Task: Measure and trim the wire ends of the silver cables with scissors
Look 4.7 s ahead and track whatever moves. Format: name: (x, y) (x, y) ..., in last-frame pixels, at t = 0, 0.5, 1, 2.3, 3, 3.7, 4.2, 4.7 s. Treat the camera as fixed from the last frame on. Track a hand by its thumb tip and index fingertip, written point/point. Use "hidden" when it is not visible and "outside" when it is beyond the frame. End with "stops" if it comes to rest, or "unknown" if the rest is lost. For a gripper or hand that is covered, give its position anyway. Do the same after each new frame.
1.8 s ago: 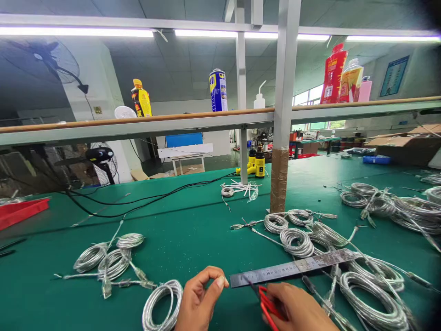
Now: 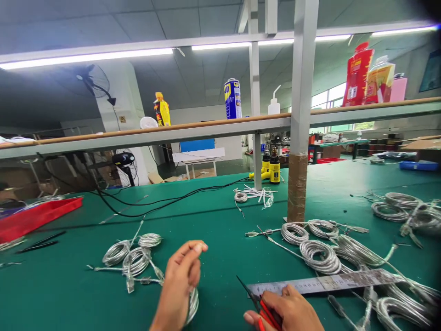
steel ruler: (322, 284) (322, 284) (323, 284) (306, 283) stops
coiled silver cable: (186, 305) (127, 266) stops
coiled silver cable: (320, 257) (320, 257) (320, 257) (255, 220) (170, 293) (171, 316) (174, 314) (176, 311)

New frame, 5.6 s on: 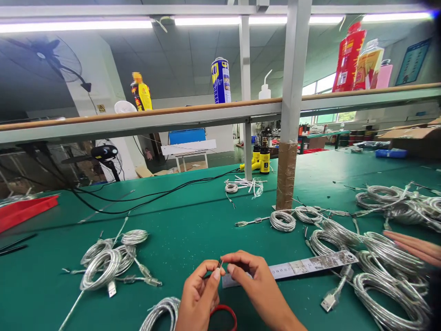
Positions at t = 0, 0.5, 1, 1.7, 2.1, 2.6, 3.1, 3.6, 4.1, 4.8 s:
red-handled scissors: (222, 317) (222, 317) (222, 317) (222, 317) (214, 323) (237, 270) (233, 284) (235, 288) (235, 288) (236, 324)
left hand: (222, 267)/(225, 273) (228, 273)/(228, 278) (228, 268)/(232, 278) (226, 270)/(231, 282) (225, 270)/(230, 281) (219, 263)/(222, 274) (215, 259)/(219, 270) (216, 261)/(218, 274) (216, 261)/(217, 276) (215, 259)/(218, 271)
right hand: (228, 267)/(219, 265) (227, 265)/(226, 271) (228, 265)/(228, 274) (246, 277)/(247, 268) (224, 329)/(222, 329) (241, 278)/(236, 280) (221, 298)/(235, 292) (219, 294)/(245, 300) (220, 290)/(247, 301) (240, 324)/(240, 323)

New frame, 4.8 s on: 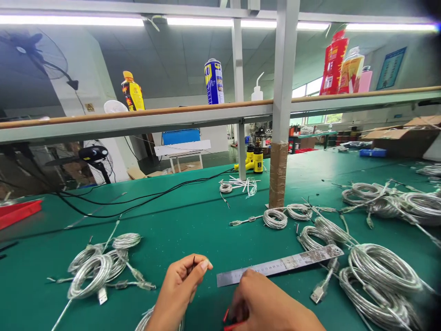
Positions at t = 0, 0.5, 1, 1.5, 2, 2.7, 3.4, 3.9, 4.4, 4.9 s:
red-handled scissors: (229, 321) (250, 325) stops
steel ruler: (283, 265) (279, 272) (274, 277) (274, 254) (285, 256) (289, 262) (289, 254) (285, 248) (280, 250) (280, 253)
coiled silver cable: (152, 322) hidden hidden hidden (164, 313) (169, 316) (167, 318) stops
left hand: (209, 259)/(213, 271) (218, 267)/(218, 278) (222, 268)/(221, 280) (224, 272)/(222, 284) (229, 279)/(226, 296) (239, 292)/(233, 314) (231, 283)/(223, 275) (234, 285)/(231, 301) (236, 293)/(234, 308) (235, 286)/(231, 303)
right hand: (234, 321)/(234, 320) (233, 255)/(244, 263) (235, 254)/(249, 262) (227, 251)/(238, 257) (244, 249)/(264, 261) (248, 250)/(273, 268) (249, 241)/(272, 257) (251, 235)/(269, 254) (250, 239)/(270, 257) (249, 242)/(263, 260)

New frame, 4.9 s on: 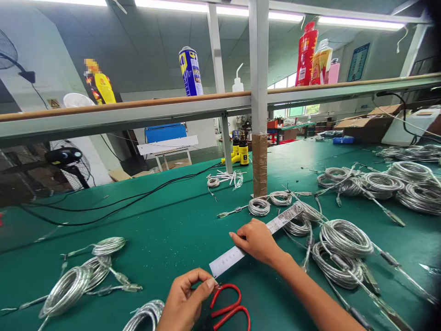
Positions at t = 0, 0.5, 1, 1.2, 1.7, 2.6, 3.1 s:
red-handled scissors: (225, 310) (215, 316) (216, 265) (210, 259) (210, 272) (208, 276) (214, 297)
coiled silver cable: (146, 319) (136, 322) (136, 322) (135, 323) (133, 324) stops
left hand: (216, 275)/(215, 290) (202, 259)/(205, 267) (197, 256)/(202, 264) (196, 255)/(201, 266) (193, 254)/(197, 264) (192, 254)/(196, 266) (191, 251)/(188, 252)
right hand: (232, 232)/(246, 247) (226, 329)/(218, 316) (221, 266)/(219, 268) (207, 260)/(213, 266) (202, 276)/(221, 276) (199, 271)/(221, 277) (229, 306)/(238, 297)

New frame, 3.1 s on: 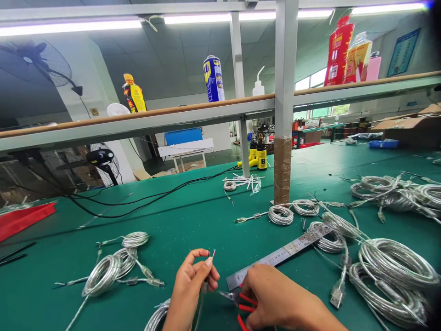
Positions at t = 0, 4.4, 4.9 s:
red-handled scissors: (243, 305) (251, 314) (251, 314)
coiled silver cable: (161, 318) (127, 275) (127, 275)
coiled silver cable: (280, 215) (183, 328) (192, 319)
right hand: (253, 317)/(263, 310) (232, 241)/(228, 261) (234, 240)/(231, 261)

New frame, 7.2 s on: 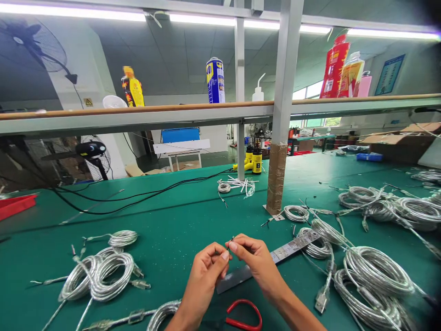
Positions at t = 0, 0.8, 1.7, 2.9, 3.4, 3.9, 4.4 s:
red-handled scissors: (240, 318) (240, 318) (240, 318) (240, 318) (231, 321) (233, 262) (237, 268)
left hand: (230, 250)/(231, 263) (221, 247)/(226, 249) (220, 244)/(226, 249) (219, 242)/(225, 248) (217, 241)/(222, 251) stops
right hand: (230, 245)/(227, 254) (214, 263)/(209, 262) (213, 272)/(208, 270) (220, 274)/(214, 278) (238, 310)/(230, 313) (227, 261)/(232, 267) (219, 271)/(238, 274)

